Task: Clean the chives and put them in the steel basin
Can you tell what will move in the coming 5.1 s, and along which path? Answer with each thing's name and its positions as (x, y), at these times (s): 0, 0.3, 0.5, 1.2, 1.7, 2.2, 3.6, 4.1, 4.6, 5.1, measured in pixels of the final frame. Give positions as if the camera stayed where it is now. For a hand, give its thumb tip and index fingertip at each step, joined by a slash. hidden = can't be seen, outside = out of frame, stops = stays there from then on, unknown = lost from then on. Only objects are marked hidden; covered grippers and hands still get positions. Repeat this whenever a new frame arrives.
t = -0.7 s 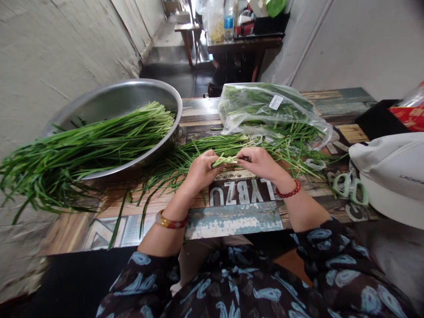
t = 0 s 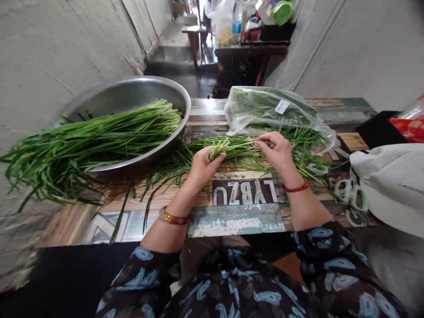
small bunch of green chives: (214, 153) (211, 152) (218, 157) (217, 156) (218, 158) (221, 159) (220, 159) (226, 169) (216, 156) (220, 159)
left hand: (224, 154)/(223, 158) (223, 151)/(225, 152) (229, 158)/(228, 162) (227, 159)/(224, 164) (226, 160)/(219, 168) (227, 162)/(221, 168) (228, 159)/(222, 166) (225, 162)/(228, 162) (224, 155)/(217, 165) (226, 160)/(218, 168)
right hand: (257, 142)/(256, 143) (252, 144)/(251, 149) (248, 149)/(246, 154) (239, 156)/(240, 159) (238, 157)/(238, 158) (244, 149)/(244, 155) (234, 158)/(235, 161) (240, 150)/(241, 154) (262, 137)/(260, 152) (240, 156)/(240, 157)

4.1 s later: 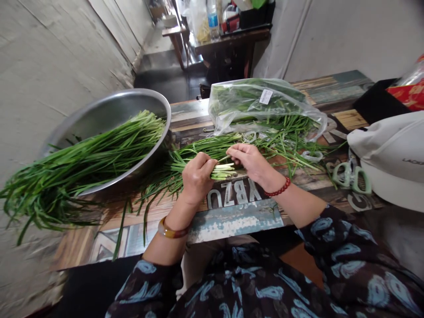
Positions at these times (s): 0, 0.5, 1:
small bunch of green chives: (215, 172) (204, 160) (208, 163)
left hand: (214, 165)/(217, 165) (212, 159)/(206, 169) (215, 163)/(208, 173)
right hand: (226, 151)/(228, 155) (243, 136)/(246, 150) (228, 157)/(228, 158)

